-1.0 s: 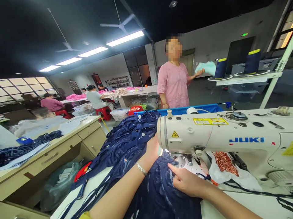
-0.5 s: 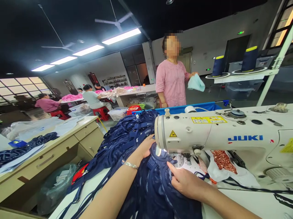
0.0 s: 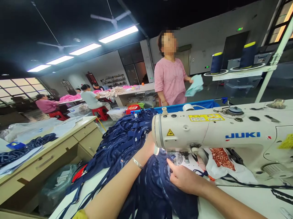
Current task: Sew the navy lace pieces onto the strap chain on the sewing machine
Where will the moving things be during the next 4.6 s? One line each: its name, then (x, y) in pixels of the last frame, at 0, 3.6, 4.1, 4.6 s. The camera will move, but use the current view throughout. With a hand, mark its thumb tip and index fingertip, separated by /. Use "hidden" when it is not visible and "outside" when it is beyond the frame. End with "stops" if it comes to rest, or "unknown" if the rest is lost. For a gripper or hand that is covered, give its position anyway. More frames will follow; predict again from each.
navy lace bra piece: (162, 167) (173, 179) stops
left hand: (163, 136)/(165, 130) (165, 162)/(169, 159) (164, 164)/(169, 159) (164, 165)/(170, 157)
right hand: (175, 176)/(167, 159) (179, 156)/(180, 161) unknown

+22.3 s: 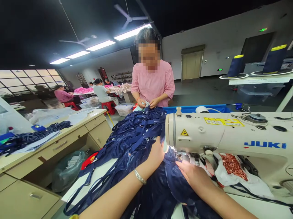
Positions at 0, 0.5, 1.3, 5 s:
left hand: (166, 144)/(165, 139) (171, 142)/(171, 135) (174, 166)/(177, 158) (174, 159)/(181, 157)

